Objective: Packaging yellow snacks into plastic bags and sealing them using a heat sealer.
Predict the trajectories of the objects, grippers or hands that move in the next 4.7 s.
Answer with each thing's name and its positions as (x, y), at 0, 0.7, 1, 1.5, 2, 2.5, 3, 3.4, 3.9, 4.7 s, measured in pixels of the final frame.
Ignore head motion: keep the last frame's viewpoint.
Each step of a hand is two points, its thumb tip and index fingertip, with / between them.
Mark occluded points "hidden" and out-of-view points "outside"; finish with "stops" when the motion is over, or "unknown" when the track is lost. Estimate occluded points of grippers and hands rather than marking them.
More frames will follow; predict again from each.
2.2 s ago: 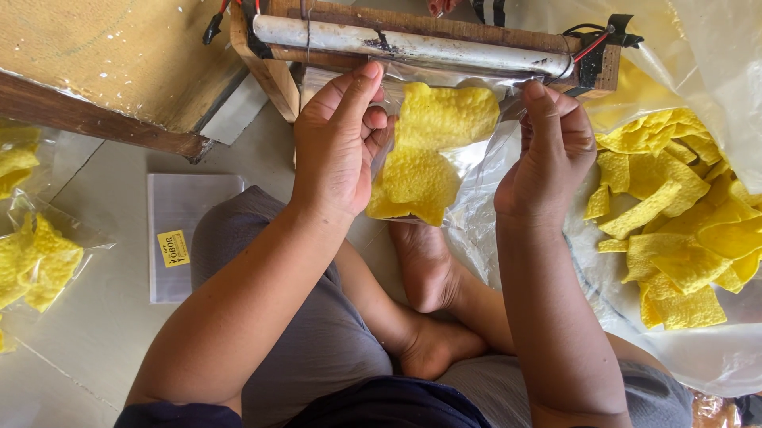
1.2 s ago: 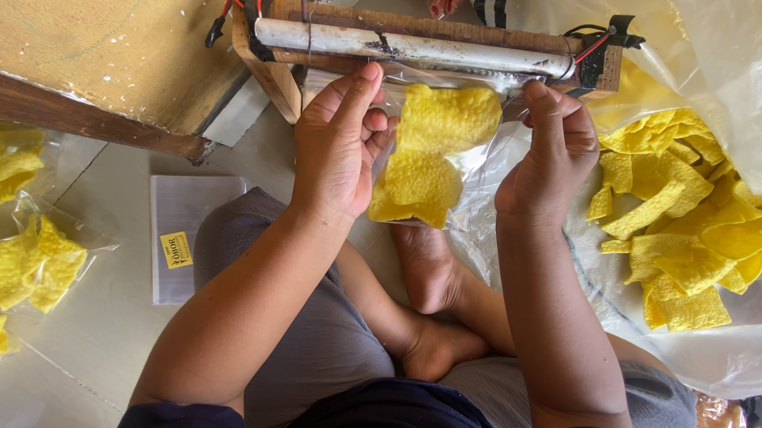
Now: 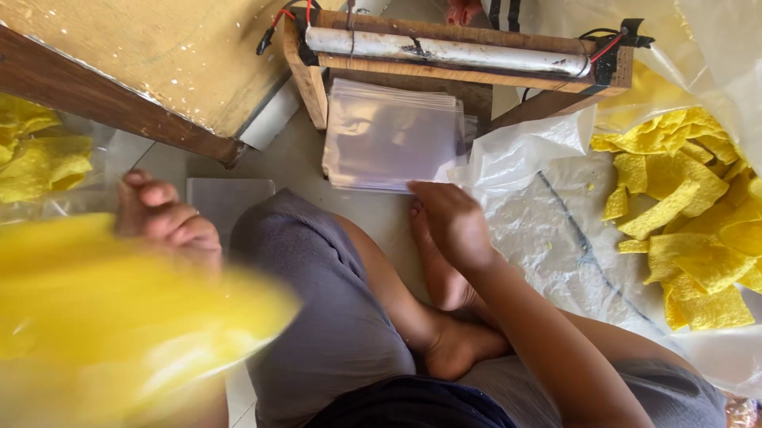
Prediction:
small clear plastic bag: hidden (387, 150) (405, 199) (560, 267) (518, 278) (549, 273) (532, 265) (509, 244) (558, 245) (543, 241)
flat yellow cracker: hidden hidden hidden hidden hidden (675, 264) (663, 229) (559, 239) (555, 239) (536, 242)
left hand: (142, 197)/(158, 199) (304, 181)/(316, 169) (392, 231)/(395, 203) (549, 266)/(545, 260) (522, 238)/(520, 233) (533, 250)/(544, 232) (530, 231)/(535, 227) (499, 198)/(513, 196) (560, 239)/(561, 186) (524, 255)/(530, 238)
right hand: (426, 209)/(418, 190) (403, 195)/(404, 190) (432, 244)/(430, 226) (545, 295)/(580, 291) (643, 254)/(643, 248) (657, 266)/(644, 261) (710, 283)/(738, 283) (585, 279)/(609, 282) (566, 267)/(574, 254) (715, 277)/(727, 255)

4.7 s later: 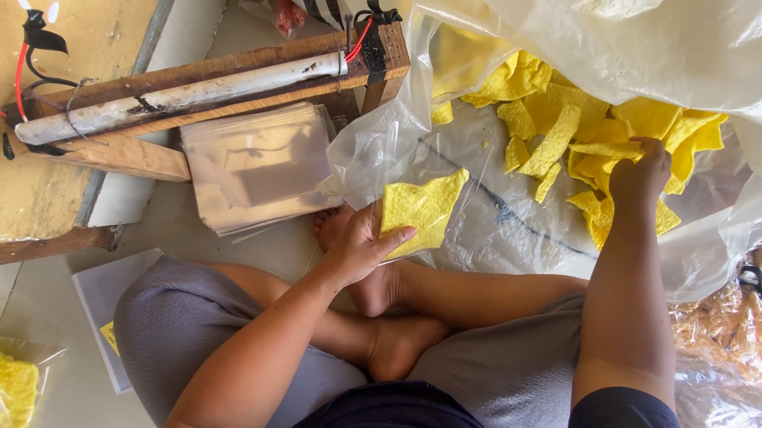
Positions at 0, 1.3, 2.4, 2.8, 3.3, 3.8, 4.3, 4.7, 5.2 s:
small clear plastic bag: (426, 208) (422, 222) (409, 261) (409, 247) (414, 244) (423, 217) (436, 209) (424, 195) (425, 233)
flat yellow cracker: (420, 212) (415, 236) (399, 273) (402, 260) (407, 253) (416, 234) (427, 220) (415, 208) hidden
long narrow yellow cracker: (552, 140) hidden (450, 217) (424, 234) (420, 244) (430, 231) hidden hidden hidden
small yellow cracker piece: (516, 119) (516, 119) (516, 119) (516, 119) (516, 119) (516, 119) (516, 119) (495, 119) (362, 331)
left hand: (411, 231)/(415, 209) (412, 249)/(416, 219) (404, 275)/(411, 241) (407, 254)/(409, 230) (409, 248)/(410, 226) (405, 232)/(410, 212) (420, 247)/(419, 202) (412, 232)/(404, 188) (415, 264)/(413, 210)
right hand: (633, 164)/(639, 138) (537, 154)/(565, 92) (479, 177)/(473, 173) (444, 208)/(445, 204) (449, 206)/(453, 201) (507, 148)/(516, 130) (487, 141)/(512, 126) (501, 129)/(517, 118) (463, 205)/(459, 199)

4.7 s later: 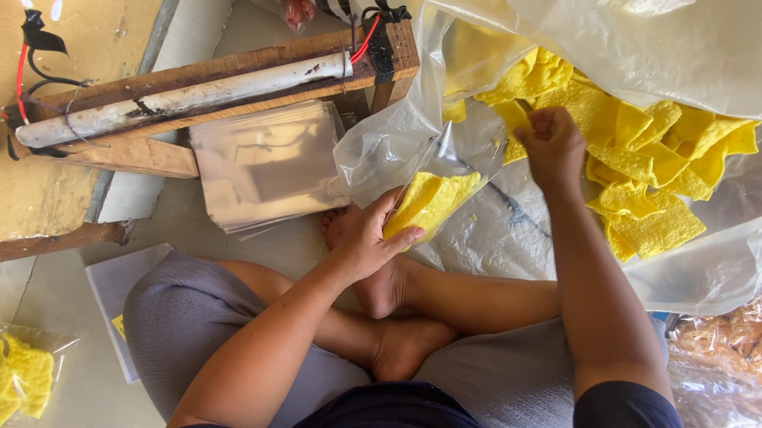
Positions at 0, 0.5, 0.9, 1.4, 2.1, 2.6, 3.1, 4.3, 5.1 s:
small clear plastic bag: (436, 194) (435, 232) (401, 277) (275, 314) (246, 350) (250, 308) (243, 174) (271, 160) (221, 381)
small yellow cracker piece: (513, 117) (447, 233) hidden hidden hidden hidden hidden hidden hidden
left hand: (422, 231)/(415, 186) (424, 264)/(424, 209) (372, 321)/(384, 261) (217, 320)/(217, 306) (195, 407)/(174, 408) (169, 346)/(149, 337) (150, 149)/(158, 148) (154, 133)/(168, 129) outside
right hand: (518, 127)/(535, 116) (476, 206)/(472, 199) (458, 317)/(451, 277) (363, 324)/(342, 315) (334, 341)/(348, 342) (344, 282)/(338, 275) (322, 91)/(325, 99) (345, 71)/(347, 80) (282, 411)/(289, 393)

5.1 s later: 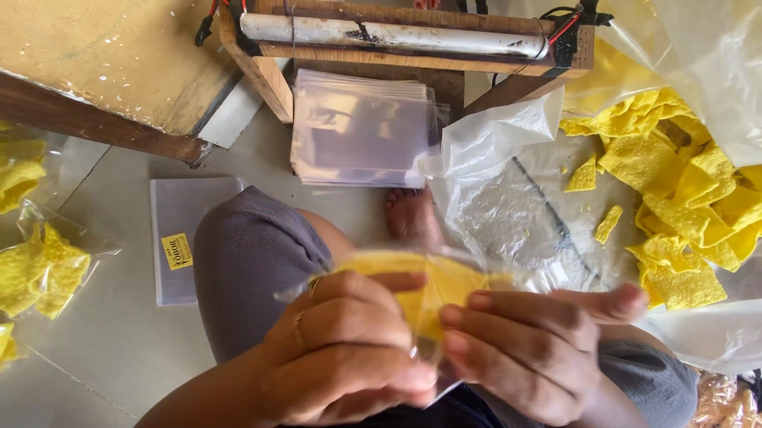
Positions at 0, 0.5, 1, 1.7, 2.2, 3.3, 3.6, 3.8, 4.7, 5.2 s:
small clear plastic bag: (423, 300) (443, 378) (414, 409) hidden hidden hidden hidden hidden hidden hidden
small clear plastic bag: hidden hidden hidden hidden (365, 137) (530, 343) (596, 324) (544, 321) (528, 253) (562, 307)
large flat yellow cracker: hidden hidden hidden hidden hidden (671, 179) (671, 179) (671, 179) (628, 179) (691, 242)
left hand: (440, 386)/(416, 367) outside/(300, 293) outside/(376, 361) (75, 221)/(120, 214) (252, 234)/(285, 217) (481, 319)/(472, 306) (597, 361)/(573, 341) (563, 300)/(546, 296) (524, 234)/(540, 216) (571, 264)/(575, 259)
right hand: (456, 347)/(462, 333) (424, 253)/(445, 223) (411, 252)/(402, 189) (379, 190)/(369, 172) (369, 181)/(371, 174) (570, 357)/(608, 341) (533, 354)/(569, 354) (556, 322)/(569, 315) (614, 197)/(640, 167) (668, 272)/(688, 242)

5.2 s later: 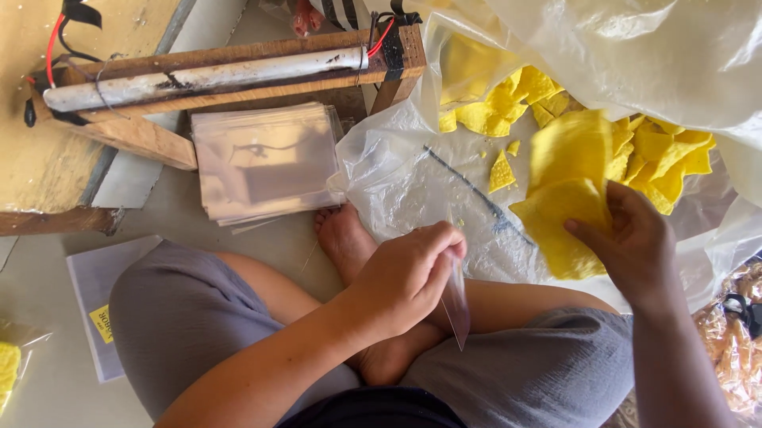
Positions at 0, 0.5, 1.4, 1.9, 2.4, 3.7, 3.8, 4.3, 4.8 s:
small clear plastic bag: (454, 297) (465, 265) (466, 254) (456, 273) (435, 274) (422, 272) (422, 266) (418, 276) (420, 263)
large flat yellow cracker: (567, 196) (595, 321) (512, 282) (455, 279) (421, 300) (421, 273) (421, 264) (418, 282) (415, 271)
left hand: (454, 252)/(456, 245) (477, 226)/(481, 218) (470, 226)/(479, 208) (442, 244)/(453, 229) (437, 333)/(398, 246) (399, 305)/(406, 256) (399, 299)/(403, 250) (403, 300)/(409, 263) (398, 285)/(409, 259)
right hand: (574, 225)/(589, 188) (583, 332)/(654, 329) (565, 278)/(630, 260) (460, 303)/(469, 264) (470, 284)/(471, 272) (499, 196)/(497, 196) (463, 222)/(462, 223) (443, 242)/(443, 240) (618, 198)/(616, 187)

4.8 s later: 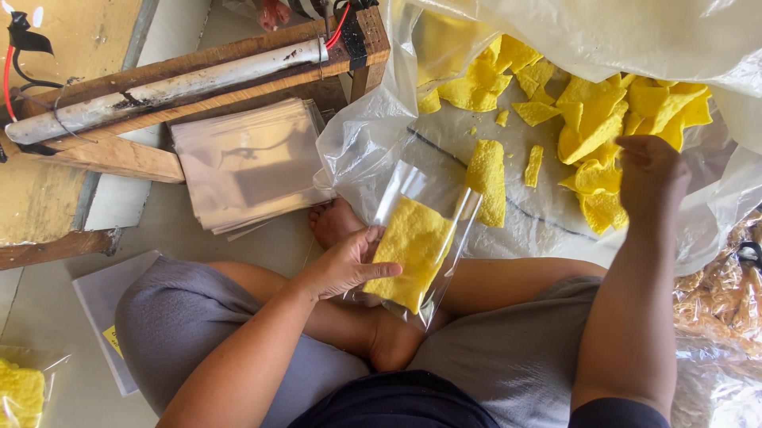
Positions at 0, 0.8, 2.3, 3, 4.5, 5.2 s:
small clear plastic bag: (417, 244) (409, 238) (410, 230) (409, 230) (403, 272) (401, 228)
large flat yellow cracker: (408, 253) (403, 246) (407, 239) (405, 239) (399, 277) (394, 243)
curved yellow cracker: hidden hidden (504, 138) (499, 132) (410, 257) (395, 228)
left hand: (397, 268)/(406, 241) (392, 263)/(400, 237) (397, 256)/(401, 233) (394, 258)/(401, 227) (399, 281)/(406, 252) (384, 239)/(397, 222)
right hand: (618, 151)/(615, 140) (578, 153)/(605, 135) (500, 147)/(523, 138) (519, 144)/(529, 136) (429, 240)/(418, 241) (563, 146)/(578, 140)

